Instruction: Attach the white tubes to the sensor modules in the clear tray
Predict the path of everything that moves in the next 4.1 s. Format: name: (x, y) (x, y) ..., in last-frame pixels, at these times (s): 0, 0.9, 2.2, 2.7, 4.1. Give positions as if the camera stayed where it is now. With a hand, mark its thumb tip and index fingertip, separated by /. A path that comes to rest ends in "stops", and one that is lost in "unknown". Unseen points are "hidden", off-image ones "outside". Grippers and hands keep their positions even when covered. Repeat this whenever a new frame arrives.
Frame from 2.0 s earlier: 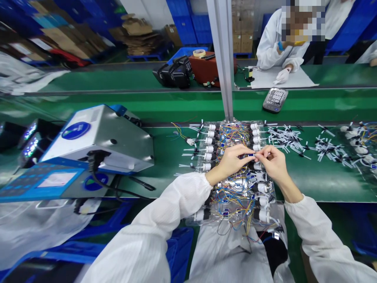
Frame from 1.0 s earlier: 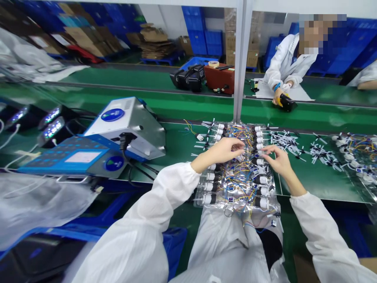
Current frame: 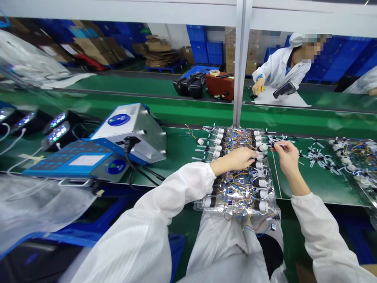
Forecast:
white pump with wired sensor and tubes: (263, 147) (332, 124) (279, 143) (262, 148) (261, 145)
left hand: (254, 158)/(259, 157) (251, 138)/(252, 141) (203, 105)/(199, 106) (233, 113)/(233, 109) (259, 144)/(258, 141)
right hand: (276, 144)/(277, 144) outside (295, 142)/(296, 144) (274, 148)/(276, 147) (260, 143)/(263, 144)

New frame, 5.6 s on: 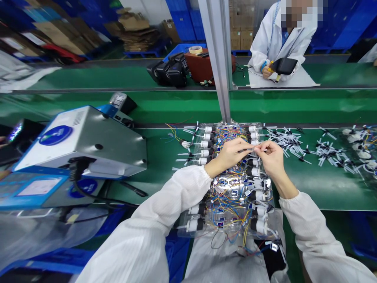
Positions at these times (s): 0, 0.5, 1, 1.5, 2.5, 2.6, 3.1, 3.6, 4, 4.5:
white pump with wired sensor and tubes: (254, 142) (254, 142) (254, 142) (254, 142) (361, 89) (361, 90) (331, 102) (302, 110) (254, 141) (235, 132)
white pump with wired sensor and tubes: (209, 129) (209, 129) (209, 129) (209, 129) (209, 129) (209, 129) (209, 129) (215, 134) (222, 141) (217, 142)
left hand: (252, 151)/(255, 148) (251, 148)/(253, 140) (236, 159)/(240, 155) (242, 172)/(250, 171) (250, 137)/(248, 141) (248, 136)/(245, 142) (254, 144)/(257, 134) (235, 107)/(239, 109) (236, 101)/(236, 102) (164, 53)/(179, 72)
right hand: (255, 148)/(262, 151) (257, 145)/(263, 145) (261, 155)/(260, 155) (270, 142)/(271, 138) outside outside outside (361, 89)/(352, 103) (228, 109)/(239, 104) (237, 98)/(245, 105)

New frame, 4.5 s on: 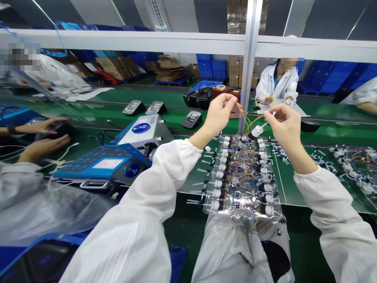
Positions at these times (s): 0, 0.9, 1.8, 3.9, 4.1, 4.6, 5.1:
white pump with wired sensor and tubes: (256, 132) (259, 147) (275, 150) (324, 118) (288, 135) (265, 147) (265, 146)
white pump with wired sensor and tubes: (243, 139) (222, 132) (227, 139) stops
left hand: (239, 97)/(238, 102) (202, 82)/(202, 87) (285, 136)/(283, 143) (240, 123)/(240, 122) (216, 126)/(215, 124) (222, 130)/(220, 127) (265, 144)/(263, 142)
right hand: (264, 113)/(267, 116) (286, 96)/(290, 99) (291, 121)/(284, 120) unknown

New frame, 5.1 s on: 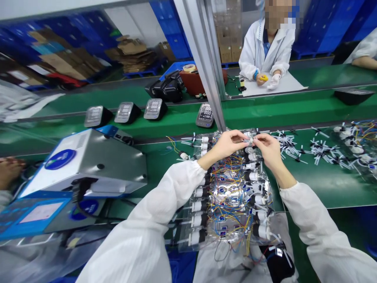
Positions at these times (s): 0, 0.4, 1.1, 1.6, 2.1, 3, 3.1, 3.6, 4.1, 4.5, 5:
white pump with wired sensor and tubes: (249, 140) (249, 140) (249, 140) (249, 140) (249, 140) (249, 140) (249, 140) (249, 140) (249, 140) (249, 134) (370, 76)
left hand: (250, 145)/(248, 140) (249, 145)/(247, 140) (246, 144)/(246, 140) (248, 147)/(247, 142) (248, 147)/(248, 144) (247, 148)/(248, 145) (247, 149)/(249, 146) (247, 150)/(249, 147) (244, 156)/(245, 153) (244, 140)/(247, 126) (243, 136)/(243, 135)
right hand: (253, 140)/(256, 138) (253, 142)/(256, 139) (250, 146)/(250, 145) (249, 146)/(252, 146) (249, 145)/(253, 146) (249, 146)/(253, 147) (249, 147)/(253, 148) (248, 147)/(253, 149) (264, 139)/(268, 136) (266, 122)/(268, 123) outside

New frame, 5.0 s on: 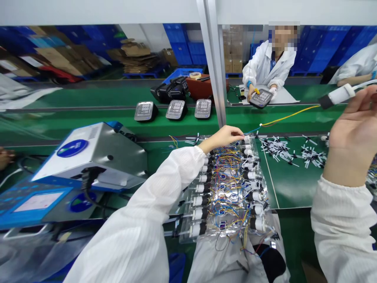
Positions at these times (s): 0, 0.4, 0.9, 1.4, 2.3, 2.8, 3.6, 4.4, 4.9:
white pump with wired sensor and tubes: (338, 96) (320, 116) (248, 143) stops
white pump with wired sensor and tubes: (247, 139) (247, 139) (247, 139) (247, 139) (247, 139) (247, 139) (247, 139) (247, 139) (265, 111)
left hand: (244, 137)/(243, 137) (202, 108)/(202, 113) (199, 118)/(197, 112) (251, 142)/(247, 138) (248, 147)/(249, 143) (245, 147)/(248, 145) (246, 147)/(248, 144) (244, 145)/(243, 144) (252, 136)/(253, 132)
right hand: outside (354, 111)/(352, 117) (260, 139)/(262, 140) (253, 139)/(254, 137) (248, 144)/(251, 144) (248, 146)/(249, 147) (249, 145)/(255, 148) (261, 137)/(265, 131) (297, 86)/(302, 90)

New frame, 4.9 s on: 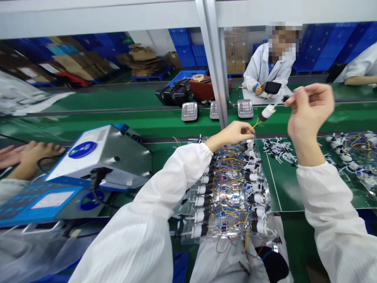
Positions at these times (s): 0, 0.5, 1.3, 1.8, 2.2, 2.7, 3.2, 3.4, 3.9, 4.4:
white pump with wired sensor and tubes: (267, 112) (295, 110) (300, 109) (332, 95) outside (248, 138) stops
left hand: (254, 137)/(255, 133) (253, 141)/(255, 140) (250, 136)/(244, 141) (276, 140)/(278, 125) (228, 121)/(229, 119) (186, 128)/(183, 122) (252, 130)/(249, 134) (250, 133)/(249, 137) (247, 138)/(246, 133) (247, 137)/(244, 134)
right hand: (299, 87)/(305, 91) (346, 78)/(352, 87) (343, 79)/(353, 85) unknown

